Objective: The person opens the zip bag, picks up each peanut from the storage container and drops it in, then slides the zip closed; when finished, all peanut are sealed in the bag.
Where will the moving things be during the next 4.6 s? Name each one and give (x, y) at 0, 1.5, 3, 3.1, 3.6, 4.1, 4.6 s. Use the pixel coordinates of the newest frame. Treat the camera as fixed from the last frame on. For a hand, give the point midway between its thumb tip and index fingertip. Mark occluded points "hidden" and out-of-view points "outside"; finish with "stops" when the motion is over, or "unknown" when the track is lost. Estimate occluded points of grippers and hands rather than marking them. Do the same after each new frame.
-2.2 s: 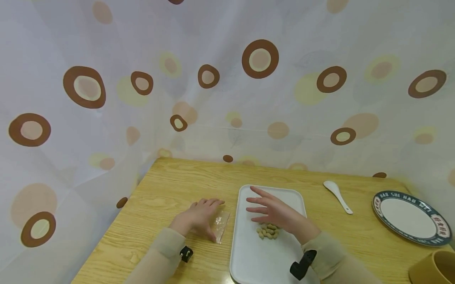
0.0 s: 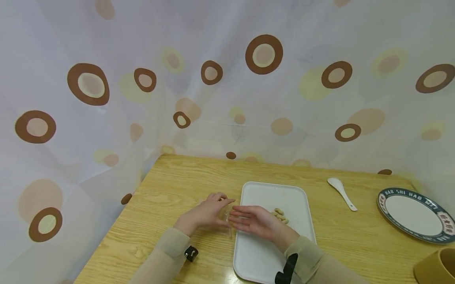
clear plastic zip bag: (223, 218) (234, 212) (234, 213) (234, 213) (230, 211) (232, 212) (236, 215)
left hand: (238, 210) (247, 202) (246, 206) (246, 206) (234, 201) (238, 196) (244, 202)
right hand: (241, 205) (248, 202) (249, 198) (249, 199) (253, 199) (257, 197) (260, 197)

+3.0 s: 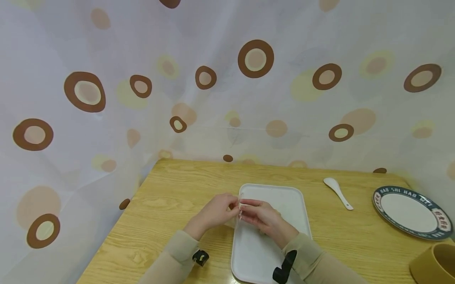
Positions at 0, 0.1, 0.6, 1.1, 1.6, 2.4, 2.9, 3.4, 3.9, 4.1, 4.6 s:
clear plastic zip bag: (230, 215) (230, 215) (226, 213) (228, 214) (232, 216) (229, 223) (230, 223) (233, 211) (235, 208) stops
left hand: (242, 207) (242, 207) (230, 202) (235, 197) (240, 203) (236, 200) (237, 203) (250, 197) stops
right hand: (246, 200) (246, 200) (250, 200) (253, 198) (256, 198) (253, 210) (256, 209) (253, 204) (256, 205) (259, 201) (278, 200)

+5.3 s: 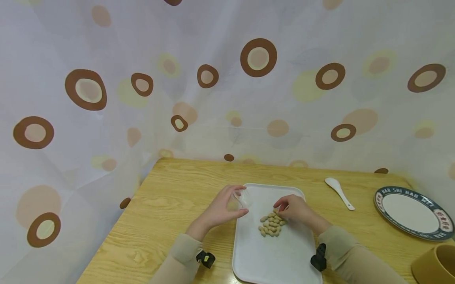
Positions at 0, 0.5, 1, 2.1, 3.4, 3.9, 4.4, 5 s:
peanut in shell: (278, 218) (278, 218) (278, 218) (278, 218) (279, 218) (279, 217) (272, 202) (253, 199)
right hand: (279, 209) (280, 209) (281, 204) (255, 190) (284, 214) (284, 215) (276, 200) (260, 197)

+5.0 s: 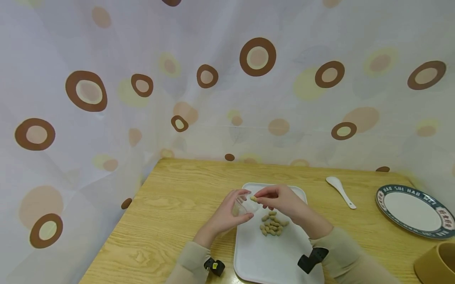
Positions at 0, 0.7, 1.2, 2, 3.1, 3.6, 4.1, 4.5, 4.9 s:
peanut in shell: (272, 213) (272, 213) (272, 213) (272, 213) (254, 196) hidden hidden hidden hidden
right hand: (260, 196) (273, 196) (279, 205) (279, 210) (261, 194) (263, 195) (278, 205) (286, 214) (288, 219)

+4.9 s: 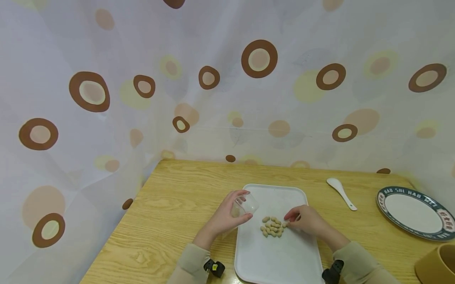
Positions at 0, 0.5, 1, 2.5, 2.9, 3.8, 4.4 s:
peanut in shell: (285, 225) (285, 224) (279, 206) hidden hidden hidden hidden
peanut in shell: (275, 219) (275, 219) (275, 219) (275, 219) (275, 219) (275, 219) (268, 201)
right hand: (289, 220) (290, 221) (283, 205) (269, 194) (275, 206) (278, 216) (270, 199)

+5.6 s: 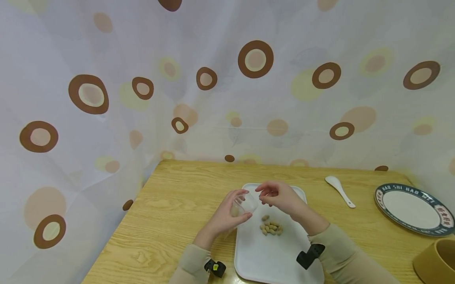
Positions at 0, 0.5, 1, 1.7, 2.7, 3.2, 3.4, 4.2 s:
peanut in shell: (265, 218) (265, 218) (265, 218) (266, 217) (266, 202) (259, 196) (255, 197) hidden
right hand: (262, 193) (271, 197) (272, 203) (270, 211) (271, 199) (264, 193) (261, 194) (264, 197)

